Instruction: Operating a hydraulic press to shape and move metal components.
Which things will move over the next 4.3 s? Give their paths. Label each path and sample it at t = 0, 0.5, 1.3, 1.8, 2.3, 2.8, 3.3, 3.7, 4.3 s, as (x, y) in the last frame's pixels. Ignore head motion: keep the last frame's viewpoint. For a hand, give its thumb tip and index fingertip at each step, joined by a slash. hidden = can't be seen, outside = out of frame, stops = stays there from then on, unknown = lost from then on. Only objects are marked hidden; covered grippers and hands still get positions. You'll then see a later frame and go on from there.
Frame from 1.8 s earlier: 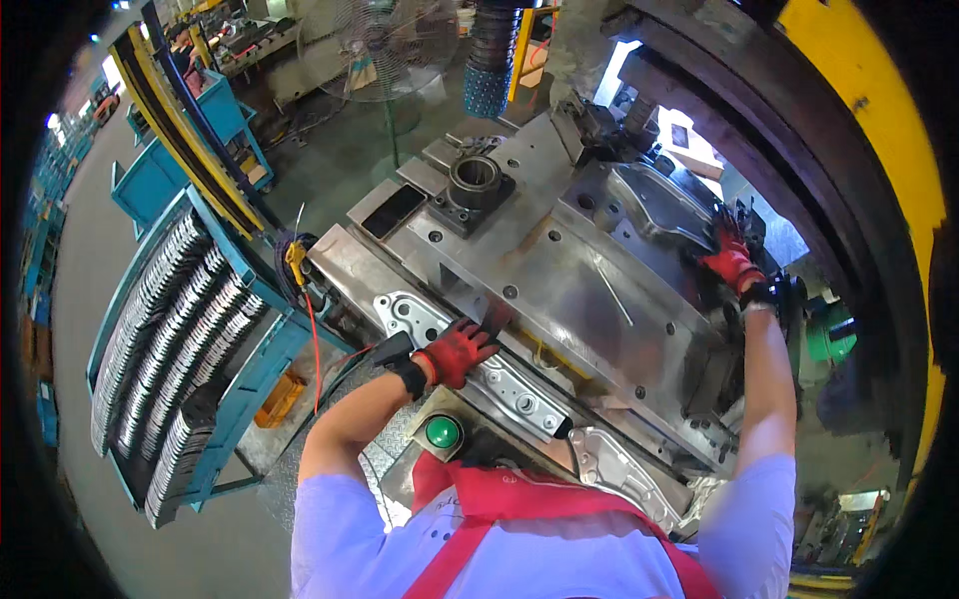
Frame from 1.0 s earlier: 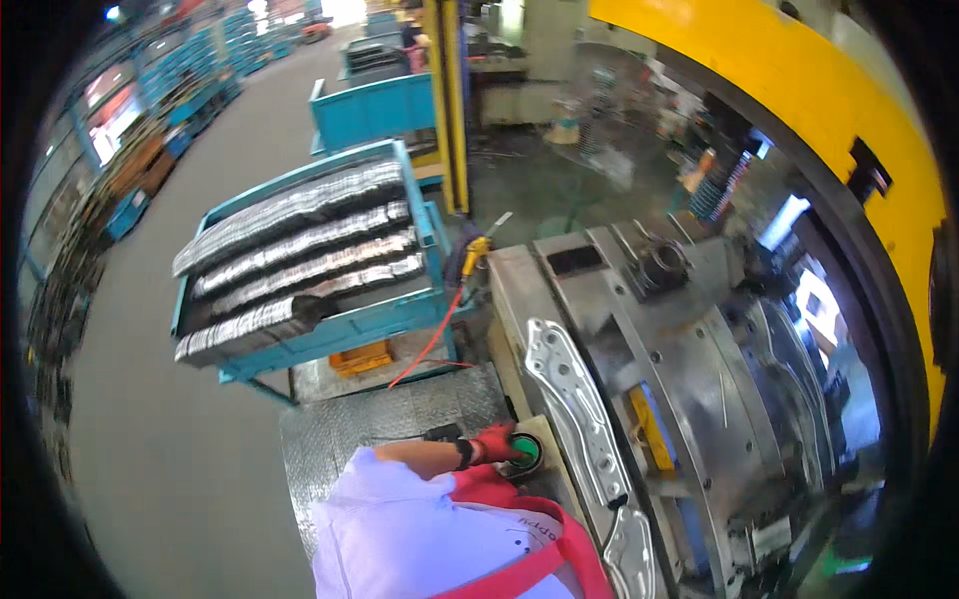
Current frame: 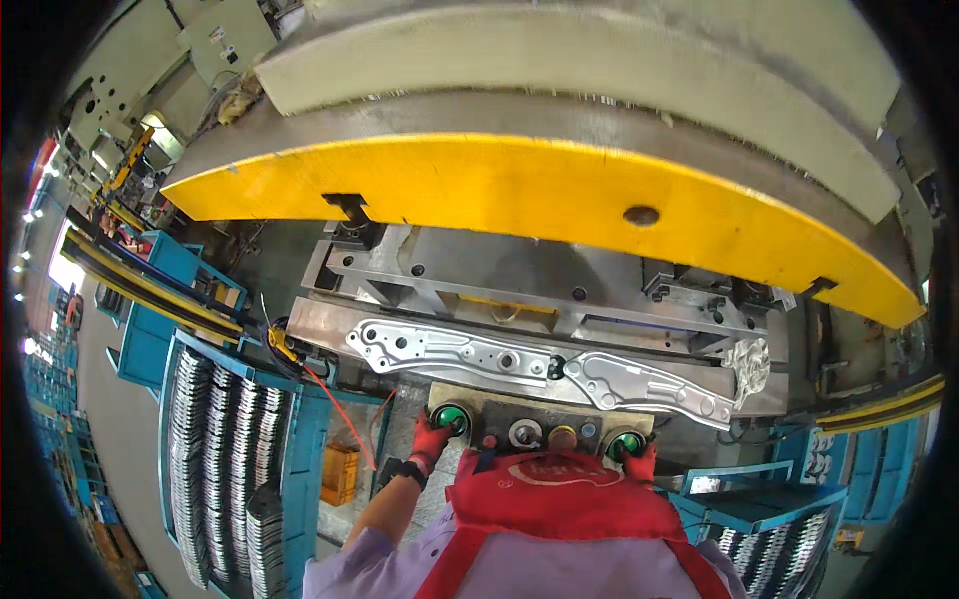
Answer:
stamped silver metal bracket: (580, 128) (580, 128) (580, 128) (605, 135) (608, 133) (604, 124) (534, 273) (448, 349) (453, 345)
stamped silver metal bracket: (647, 389) (647, 389) (647, 389) (647, 389) (647, 389) (647, 389) (647, 389) (637, 386) (629, 347)
left hand: (451, 424)/(436, 408) (429, 422)/(424, 407) (551, 187)/(547, 132) (591, 151)/(582, 113) (589, 149)/(581, 116) (591, 136)/(591, 99) (471, 294)/(490, 212) (433, 371)/(439, 319) (443, 363)/(449, 315)
right hand: (620, 452)/(648, 439) (707, 402)/(703, 401) (745, 359)/(770, 356) (701, 468)/(723, 465) (673, 455)/(691, 446) (661, 451)/(679, 445) (658, 400)/(677, 377) (646, 416)/(659, 362) (651, 399)/(673, 317)

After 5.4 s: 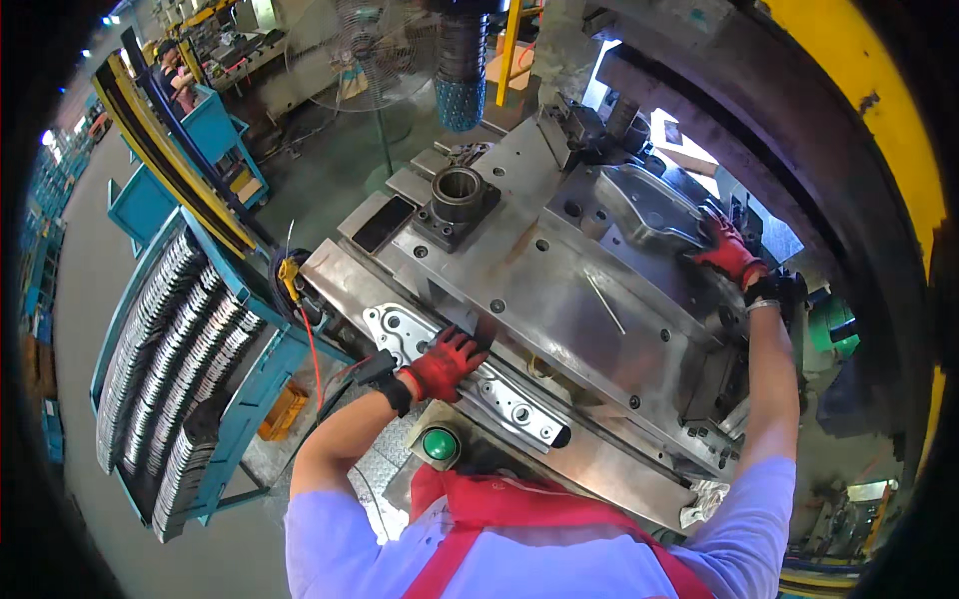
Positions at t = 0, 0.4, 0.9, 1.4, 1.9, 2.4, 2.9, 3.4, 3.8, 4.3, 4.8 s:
stamped silver metal bracket: (677, 222) (683, 225) (713, 254) (713, 254) (713, 254) (713, 254) (716, 250) (721, 257) (717, 275) (719, 261) (710, 246)
left hand: (456, 394)/(484, 355) (460, 397)/(488, 353) (424, 430)/(407, 402) (432, 435)/(421, 413) (434, 434)/(419, 409) (439, 442)/(427, 421) (690, 255)/(709, 211) (698, 267)/(709, 223) (701, 267)/(722, 228) (688, 262)/(707, 224) (686, 249)/(706, 219)
right hand: (691, 264)/(703, 208) (685, 270)/(708, 218) (592, 519)/(615, 514) (566, 514)/(590, 510) (568, 517)/(591, 511) (561, 516)/(584, 512) (573, 526)/(592, 527) (576, 547)/(587, 552) (559, 546)/(570, 548) (568, 550)/(566, 556) (539, 554)/(528, 559)

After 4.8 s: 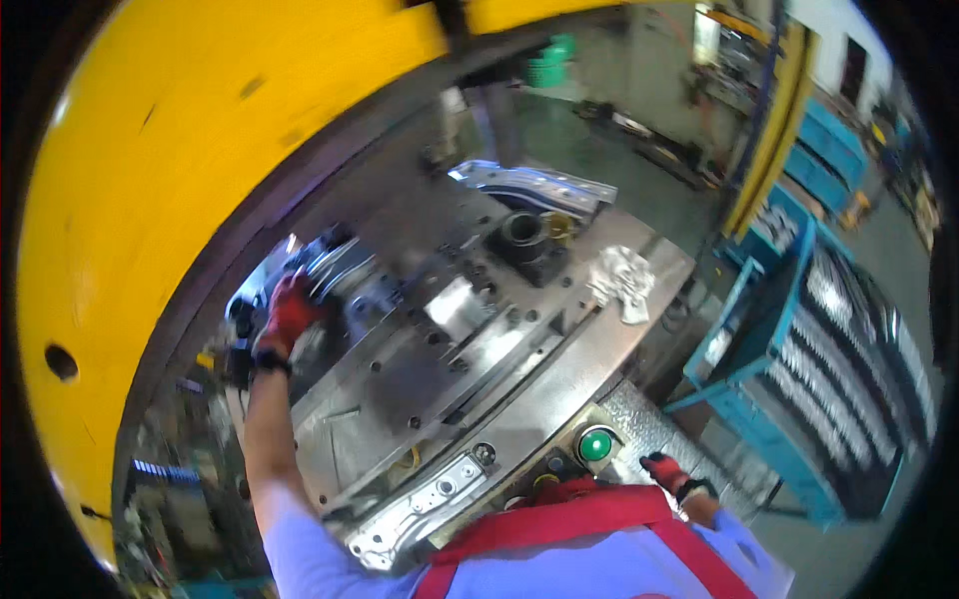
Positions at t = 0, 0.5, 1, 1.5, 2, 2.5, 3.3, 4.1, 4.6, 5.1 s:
stamped silver metal bracket: (322, 285) (345, 313) stops
stamped silver metal bracket: hidden hidden hidden hidden (852, 293) (852, 293) (860, 288) (870, 309) (824, 385) (659, 407)
left hand: (327, 306)/(308, 275) (508, 485)/(503, 464) (619, 483)/(618, 460) (636, 502)/(639, 482) (710, 454)/(715, 434) (826, 322)/(822, 317) (876, 299)/(852, 284) (858, 319)/(853, 323) (799, 438)/(793, 416) (605, 532)/(595, 513)
right hand: (641, 461)/(647, 469) (640, 460)/(643, 467) (665, 467)/(662, 474) (671, 507)/(672, 512) (722, 452)/(721, 450) (774, 439)/(770, 434) (778, 432)/(771, 429) (814, 404)/(806, 399) (822, 366)/(809, 365) (668, 380)/(655, 384)

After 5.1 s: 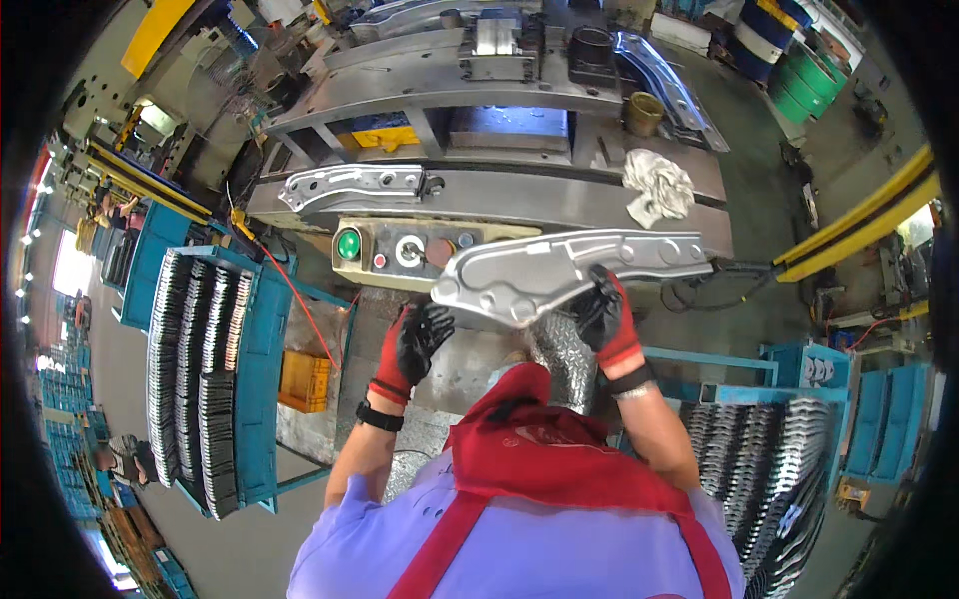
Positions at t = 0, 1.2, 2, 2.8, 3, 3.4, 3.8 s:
stamped silver metal bracket: (569, 270) (550, 195) (557, 185) stops
stamped silver metal bracket: hidden hidden (807, 505) (808, 517) (810, 531) (801, 541) (780, 524)
left hand: (423, 315)/(438, 299) (458, 301)/(469, 284) (702, 421)/(721, 427) (803, 535)/(802, 509) (806, 535)/(791, 534) (802, 513)/(798, 498) (757, 494)/(770, 469)
right hand: (604, 276)/(592, 266) (560, 196)/(545, 207) (647, 442)/(633, 437) (637, 509)/(640, 498) (634, 515)/(636, 506) (718, 546)/(721, 522) (746, 530)/(768, 515)

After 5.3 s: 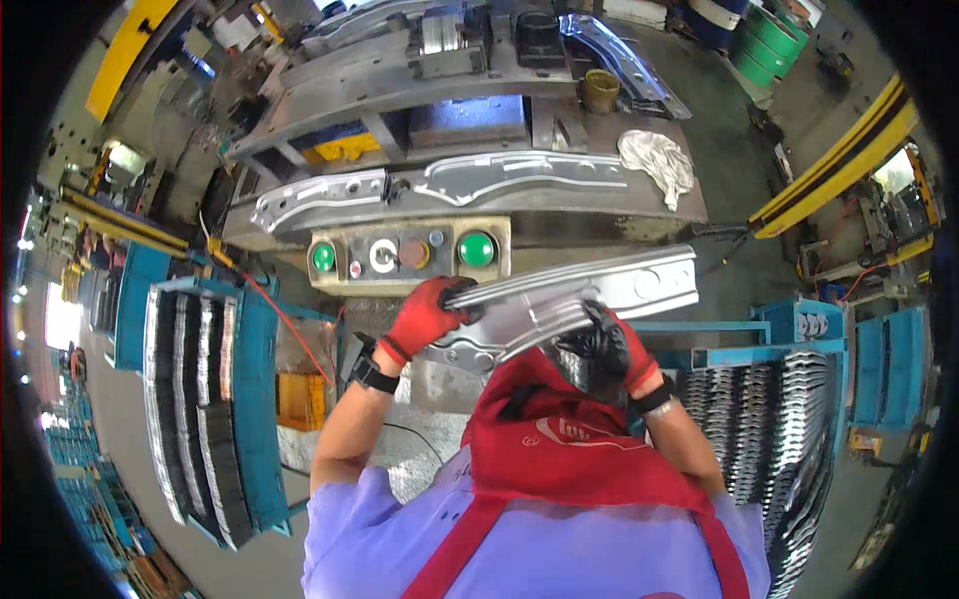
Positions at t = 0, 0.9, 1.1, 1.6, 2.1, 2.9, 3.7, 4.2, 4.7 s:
stamped silver metal bracket: (557, 304) (516, 177) (542, 181) (525, 167) (525, 167) (525, 167) (525, 167) (525, 167) hidden
stamped silver metal bracket: hidden hidden hidden (804, 465) (806, 453) (807, 480) (704, 429) (555, 268) (520, 168)
left hand: (467, 317)/(466, 282) (473, 205)/(492, 167) (468, 208)/(485, 178) (615, 300)/(636, 277) (822, 454)/(811, 450) (812, 494)/(804, 489) (658, 450)/(676, 404) (477, 272)/(478, 245) (469, 186)/(478, 144)
right hand: (610, 311)/(582, 301) (621, 172)/(628, 177) (615, 194)/(627, 182) (622, 372)/(630, 365) (641, 489)/(641, 479) (654, 491)/(654, 478) (722, 451)/(737, 430) (598, 271)/(577, 260) (558, 203)/(541, 206)

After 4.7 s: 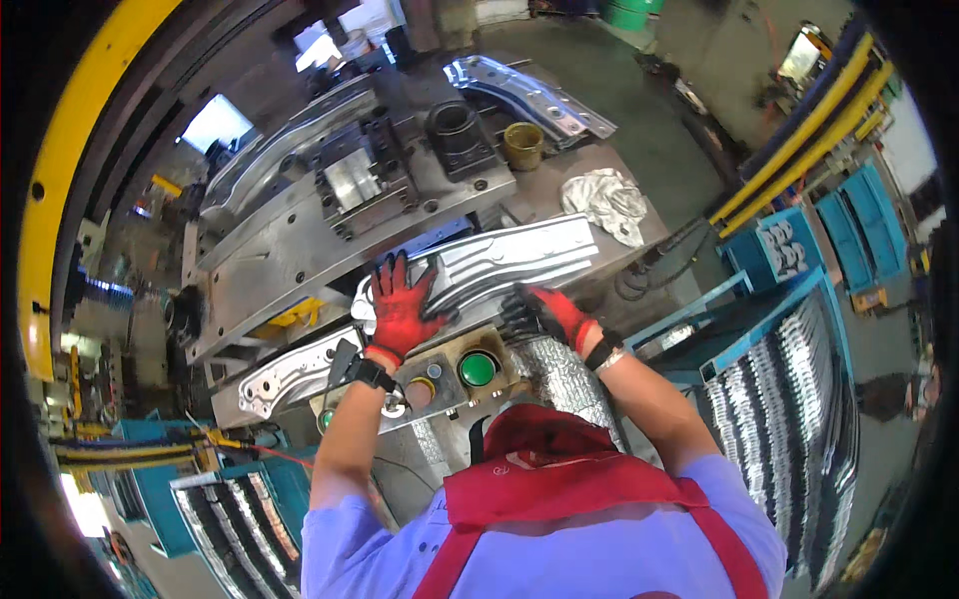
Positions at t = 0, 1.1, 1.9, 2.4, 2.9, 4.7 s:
stamped silver metal bracket: (282, 150) (282, 150) (282, 150) (282, 150) (308, 122) (254, 383)
stamped silver metal bracket: (479, 270) (485, 261) (454, 385) (505, 309) (540, 334) (381, 274)
left hand: (442, 314)/(433, 270) (428, 323)/(418, 263) (402, 428)/(397, 357) (290, 161)/(269, 130) (309, 140)/(303, 110) (296, 298)/(334, 278)
right hand: (529, 290)/(513, 297) (608, 394)/(608, 391) (544, 450)/(552, 381) (537, 473)/(533, 432) (519, 492)/(527, 452) (357, 280)/(339, 294)

